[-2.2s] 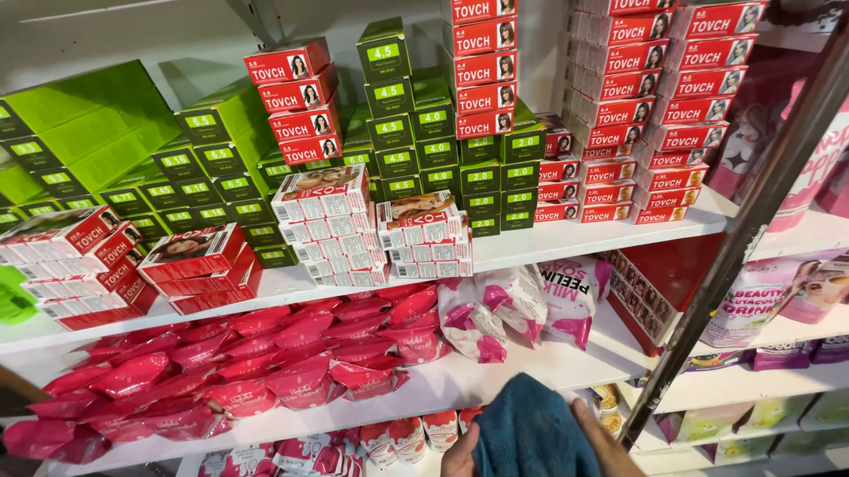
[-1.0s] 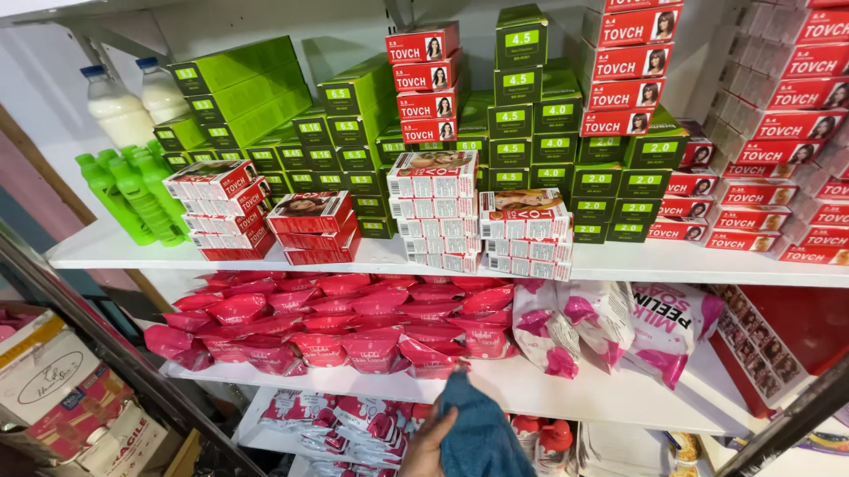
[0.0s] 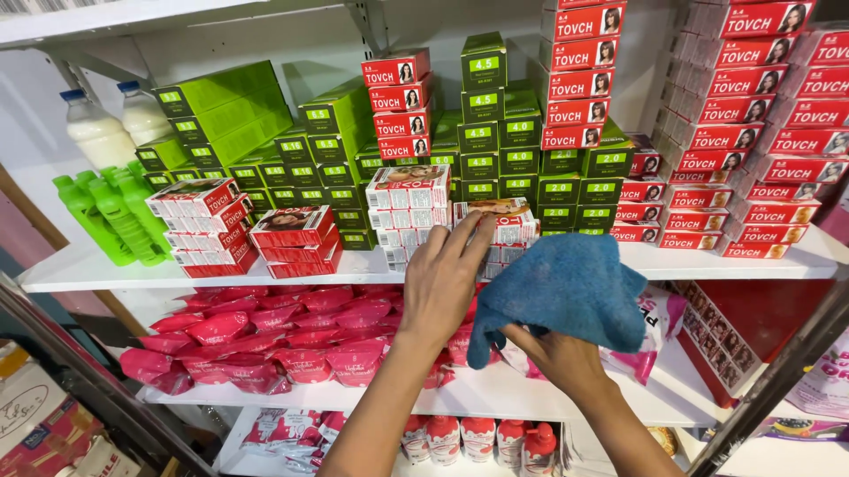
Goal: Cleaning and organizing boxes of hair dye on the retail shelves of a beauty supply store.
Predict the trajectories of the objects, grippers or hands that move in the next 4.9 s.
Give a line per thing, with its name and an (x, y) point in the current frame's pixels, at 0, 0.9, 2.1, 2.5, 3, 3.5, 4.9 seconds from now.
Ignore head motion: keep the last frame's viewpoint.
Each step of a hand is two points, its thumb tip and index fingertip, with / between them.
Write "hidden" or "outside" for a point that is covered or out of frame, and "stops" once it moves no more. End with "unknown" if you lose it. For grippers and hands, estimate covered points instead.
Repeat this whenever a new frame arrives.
blue cloth: (564, 294) (541, 395) (483, 402) (482, 395) (436, 413) (468, 422) (528, 428)
red hair dye box with orange-haired model: (500, 213) (496, 354) (431, 431) (413, 417) (433, 438) (453, 459) (486, 432)
left hand: (464, 261)/(488, 216) (507, 425)/(511, 402) (414, 421)/(439, 414) (398, 413)/(420, 405) (428, 422)/(450, 415) (453, 438)/(469, 427) (463, 424)/(480, 416)
right hand: (506, 329)/(524, 311) (546, 377)/(549, 345) (505, 378)/(486, 371) (513, 374)/(487, 368) (406, 432)/(422, 423) (457, 394)/(473, 401) (518, 404)/(521, 409)

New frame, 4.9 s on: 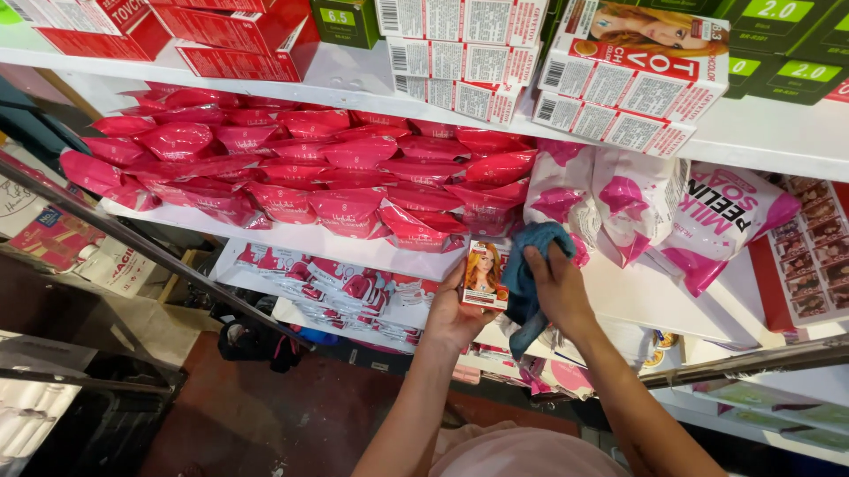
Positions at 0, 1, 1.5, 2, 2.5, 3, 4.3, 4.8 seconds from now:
blue cloth: (533, 276) (505, 284) (472, 295) (514, 302) (486, 302) (504, 314) (512, 291) (509, 289)
red hair dye box with orange-haired model: (486, 274) (468, 286) (462, 293) (455, 300) (447, 292) (448, 284) (473, 296) (457, 277)
left hand: (462, 261)/(481, 255) (454, 272)/(475, 267) (445, 286)/(478, 281) (432, 283)/(458, 281) (434, 280)/(454, 271) (436, 279)/(447, 266) (465, 317)/(474, 277) (444, 275)/(435, 268)
right hand: (529, 251)/(529, 256) (492, 292)/(501, 294) (449, 273)/(466, 264) (535, 273)/(507, 271) (453, 329)/(463, 317) (493, 314)/(495, 309) (530, 258)/(502, 261) (487, 280)/(491, 274)

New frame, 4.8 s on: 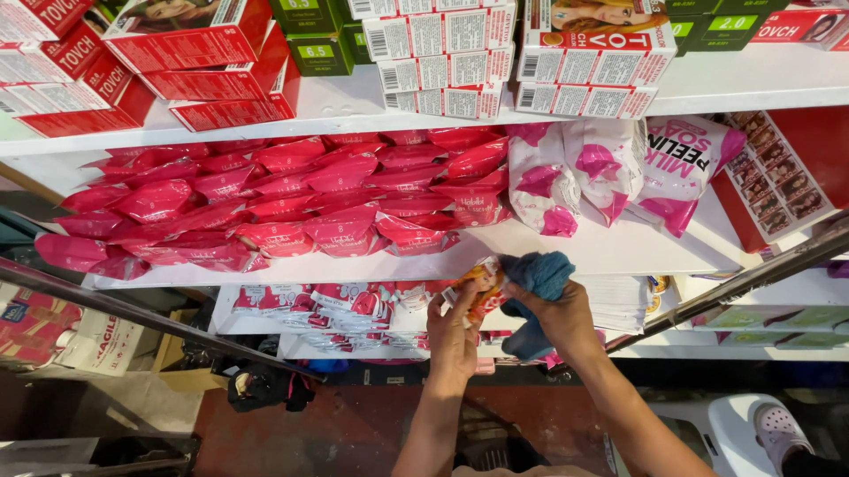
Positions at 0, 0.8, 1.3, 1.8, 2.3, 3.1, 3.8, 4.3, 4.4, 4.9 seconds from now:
blue cloth: (537, 291) (519, 308) (492, 301) (515, 287) (506, 301) (543, 249) (506, 306) (552, 312) (552, 329) (522, 318)
red hair dye box with orange-haired model: (479, 289) (475, 303) (497, 321) (519, 338) (506, 328) (487, 313) (502, 310) (512, 307) (501, 295) (498, 272)
left hand: (467, 290)/(453, 284) (452, 279)/(473, 274) (473, 293)/(501, 292) (493, 303)/(521, 299) (471, 278)/(505, 274) (460, 288)/(489, 287) (487, 300)/(512, 295) (494, 285)/(507, 284) (481, 275)/(492, 274) (484, 262)/(482, 262)
right hand: (514, 287)/(515, 280) (503, 307)/(507, 304) (480, 336)/(492, 322) (488, 274)/(509, 289) (485, 328)/(489, 316) (563, 215)/(543, 238) (485, 312)/(498, 302) (555, 273)/(550, 284) (554, 290)/(549, 296) (512, 301)/(524, 292)

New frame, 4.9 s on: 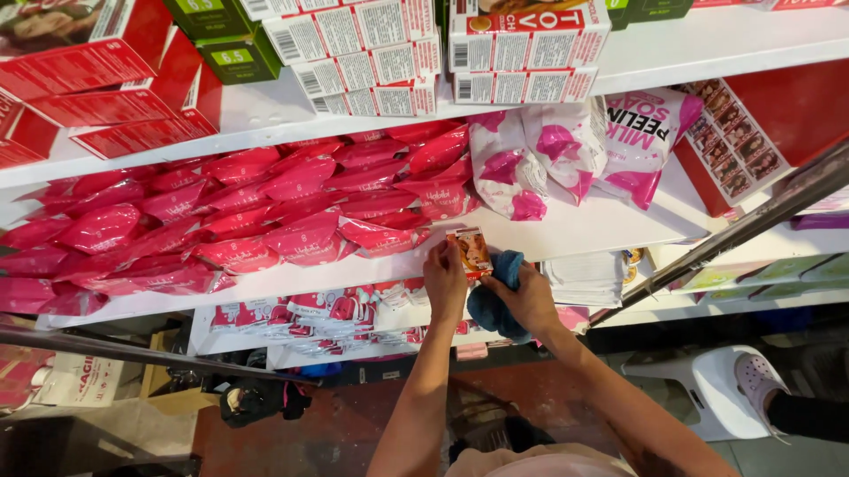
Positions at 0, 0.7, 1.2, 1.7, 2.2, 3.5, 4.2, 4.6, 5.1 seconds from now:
blue cloth: (496, 297) (506, 283) (509, 243) (554, 225) (556, 168) (573, 201) (573, 291) (560, 277) (492, 275)
red hair dye box with orange-haired model: (470, 253) (452, 230) (446, 251) stops
red hair dye box with blonde model: hidden hidden outside outside outside (517, 81) (478, 267) (494, 279) hidden
left hand: (454, 244)/(453, 244) (449, 260)/(430, 231) (443, 262)/(422, 223) (453, 225)/(437, 176) (395, 3)/outside (573, 204)/(349, 87) (449, 267)/(476, 252) (467, 273)/(495, 265) (472, 285)/(505, 270)
right hand: (485, 281)/(496, 271) (500, 275)/(505, 259) (498, 251)/(503, 222) (536, 229)/(545, 193) (525, 176)/(534, 113) (630, 72)/(587, 33) (596, 251)/(575, 248) (611, 247)/(570, 238) (467, 294)/(473, 281)

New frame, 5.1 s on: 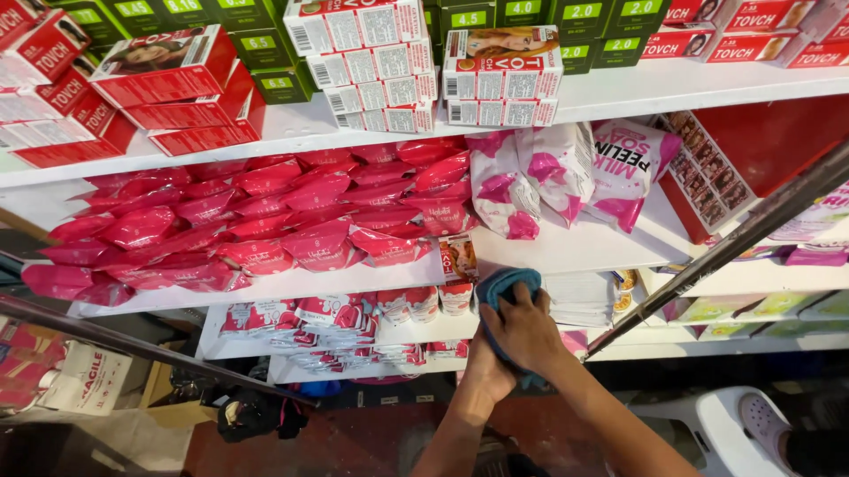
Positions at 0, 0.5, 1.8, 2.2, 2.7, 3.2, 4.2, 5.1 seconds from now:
blue cloth: (507, 298) (498, 290) (527, 319) (565, 332) (523, 319) (532, 328) (542, 363) (520, 305)
red hair dye box with blonde model: hidden hidden (530, 355) (536, 337) (505, 311) (513, 321) (525, 319) (506, 269)
left hand: (487, 307)/(519, 295) (473, 304)/(506, 290) (509, 326)/(539, 328) (509, 323)/(543, 330) (486, 305)/(519, 299) (491, 308)/(523, 306) (504, 307)/(510, 311) (469, 300)/(465, 272)
right hand: (483, 314)/(488, 304) (487, 319)/(492, 298) (507, 319)/(517, 308) (547, 284)/(542, 302) (520, 351)/(520, 339) (530, 342)/(532, 338) (535, 331)/(527, 327) (511, 279)/(525, 283)

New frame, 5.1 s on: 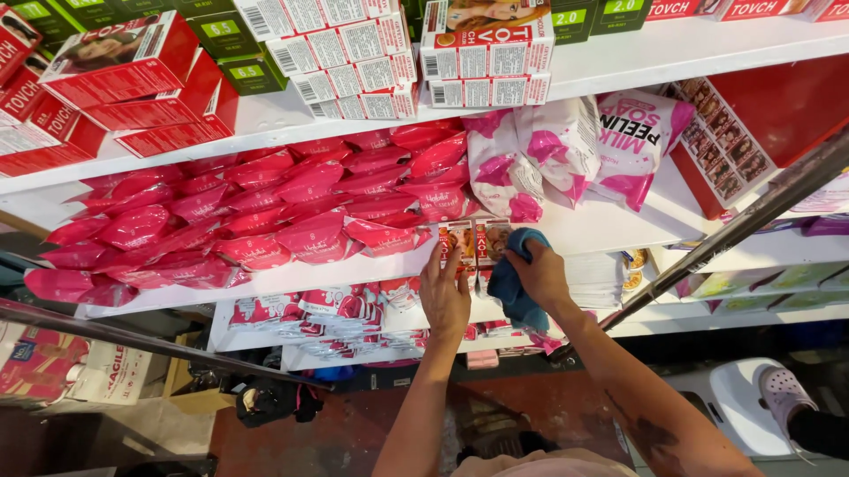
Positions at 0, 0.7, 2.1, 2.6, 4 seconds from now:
blue cloth: (517, 278) (536, 284) (529, 94) (410, 14) (534, 308)
red hair dye box with orange-haired model: (456, 245) (459, 247) (432, 246) stops
red hair dye box with blonde model: (494, 242) (467, 246) stops
red hair dye box with blonde model: (318, 11) (318, 11) (318, 11) (318, 11) (491, 257)
left hand: (464, 275)/(459, 246) (471, 278)/(460, 249) (371, 105)/(291, 42) outside (453, 253)/(485, 235)
right hand: (508, 252)/(522, 254) (519, 267)/(538, 267) (486, 140)/(497, 104) (392, 90)/(382, 26) (529, 277)/(520, 258)

